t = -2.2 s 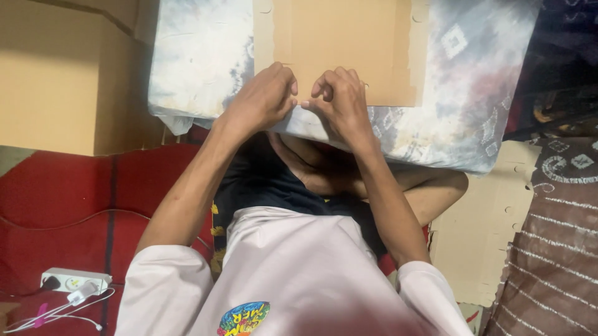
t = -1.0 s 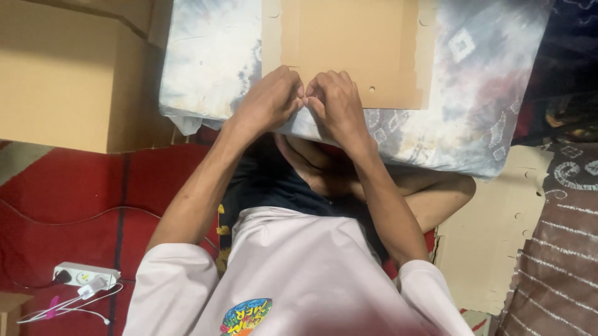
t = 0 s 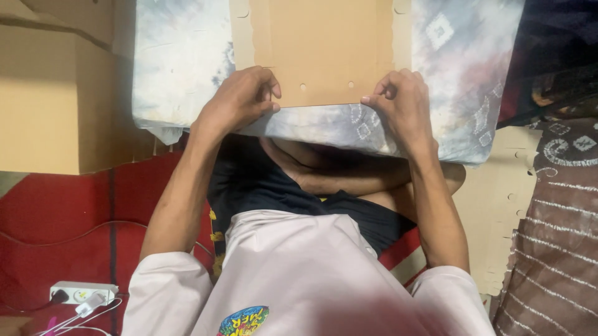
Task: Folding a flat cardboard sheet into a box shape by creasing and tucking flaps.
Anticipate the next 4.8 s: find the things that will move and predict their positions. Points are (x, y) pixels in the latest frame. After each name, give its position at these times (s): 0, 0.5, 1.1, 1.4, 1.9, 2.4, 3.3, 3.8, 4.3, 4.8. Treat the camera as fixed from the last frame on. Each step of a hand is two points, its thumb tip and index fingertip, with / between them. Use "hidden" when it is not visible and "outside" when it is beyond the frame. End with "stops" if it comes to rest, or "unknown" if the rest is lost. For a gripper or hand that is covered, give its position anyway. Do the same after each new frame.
flat brown cardboard sheet: (321, 47) (322, 40) (322, 40) (322, 41) (322, 40) (322, 42) (318, 33) stops
right hand: (360, 101)/(378, 99) (285, 106)/(296, 97) (353, 105)/(372, 98) (371, 106)/(389, 100) (283, 107)/(297, 98) (332, 104)/(348, 94) (289, 106)/(301, 94) (359, 103)/(379, 95) (305, 99)/(315, 91) (305, 102)/(316, 95)

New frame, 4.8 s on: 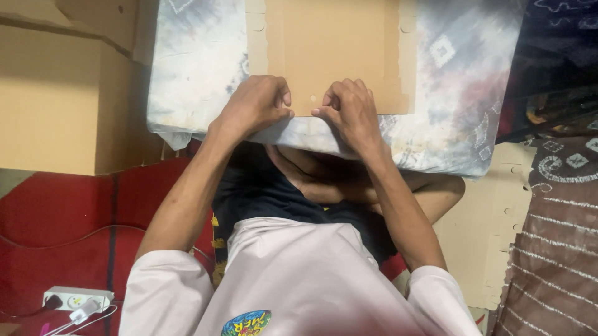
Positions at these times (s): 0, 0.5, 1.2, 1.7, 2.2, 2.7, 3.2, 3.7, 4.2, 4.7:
right hand: (315, 113)/(326, 106) (373, 113)/(388, 111) (300, 113)/(311, 107) (380, 114)/(396, 112) (375, 103)/(383, 108) (299, 108)/(310, 102) (294, 116)/(308, 109) (380, 121)/(399, 118) (296, 115)/(306, 109) (382, 122)/(400, 120)

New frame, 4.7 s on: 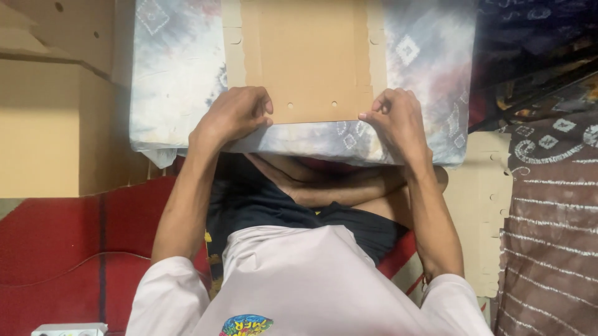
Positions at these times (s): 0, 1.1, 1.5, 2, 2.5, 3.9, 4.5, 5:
right hand: (358, 119)/(374, 115) (293, 119)/(302, 105) (358, 116)/(368, 109) (269, 123)/(276, 115) (282, 121)/(290, 115) (337, 119)/(351, 112) (274, 121)/(286, 113) (357, 118)/(371, 112)

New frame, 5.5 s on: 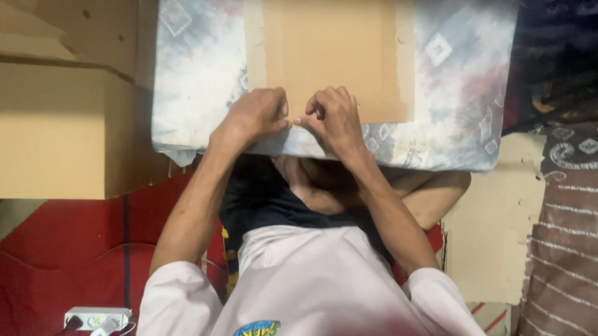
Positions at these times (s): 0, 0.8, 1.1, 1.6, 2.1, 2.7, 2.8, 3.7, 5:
right hand: (296, 118)/(310, 113) (290, 129)/(303, 118) (305, 123)/(314, 116) (372, 122)/(389, 117) (296, 125)/(306, 117) (313, 122)/(325, 114) (331, 123)/(343, 114) (294, 127)/(304, 120) (292, 123)/(301, 118)

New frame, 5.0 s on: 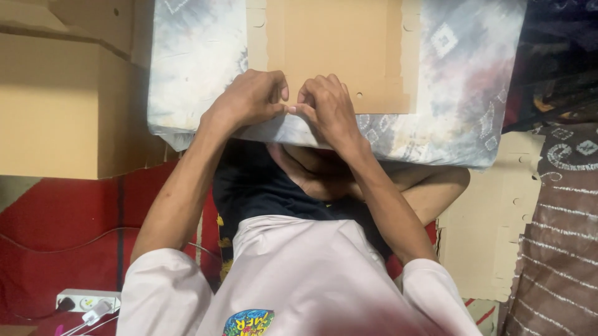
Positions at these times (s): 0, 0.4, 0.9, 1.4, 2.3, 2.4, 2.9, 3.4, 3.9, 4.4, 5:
flat brown cardboard sheet: (333, 51) (333, 51) (331, 43) (333, 41) (331, 40) (332, 39) (334, 38) (332, 37) (334, 46) (333, 51) (331, 53)
right hand: (292, 109)/(302, 104) (327, 107)/(340, 102) (367, 108)/(385, 103) (297, 111)/(306, 105) (361, 109)/(376, 102) (324, 111)/(335, 104) (320, 111)/(330, 104) (353, 107)/(369, 99) (314, 111)/(327, 103) (381, 113)/(398, 110) (294, 114)/(304, 110)

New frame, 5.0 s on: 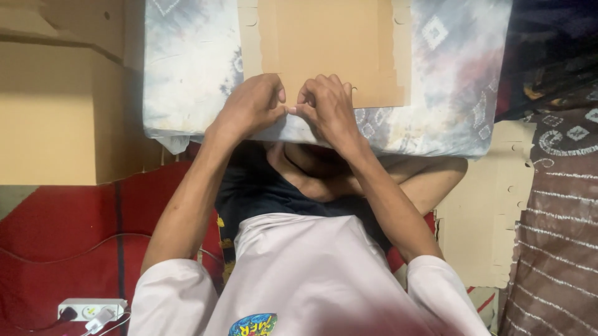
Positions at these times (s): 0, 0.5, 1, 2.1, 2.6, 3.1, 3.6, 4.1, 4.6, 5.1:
left hand: (284, 109)/(280, 100) (279, 111)/(279, 102) (280, 110)/(279, 102) (383, 98)/(370, 80) (345, 105)/(305, 59) (316, 106)/(301, 72) (372, 106)/(343, 63) (285, 102)/(229, 67) (375, 105)/(360, 63) (334, 106)/(294, 60)
right hand: (291, 111)/(301, 107) (374, 107)/(393, 103) (290, 108)/(300, 100) (383, 100)/(396, 78) (383, 99)/(395, 69) (376, 104)/(391, 73) stops

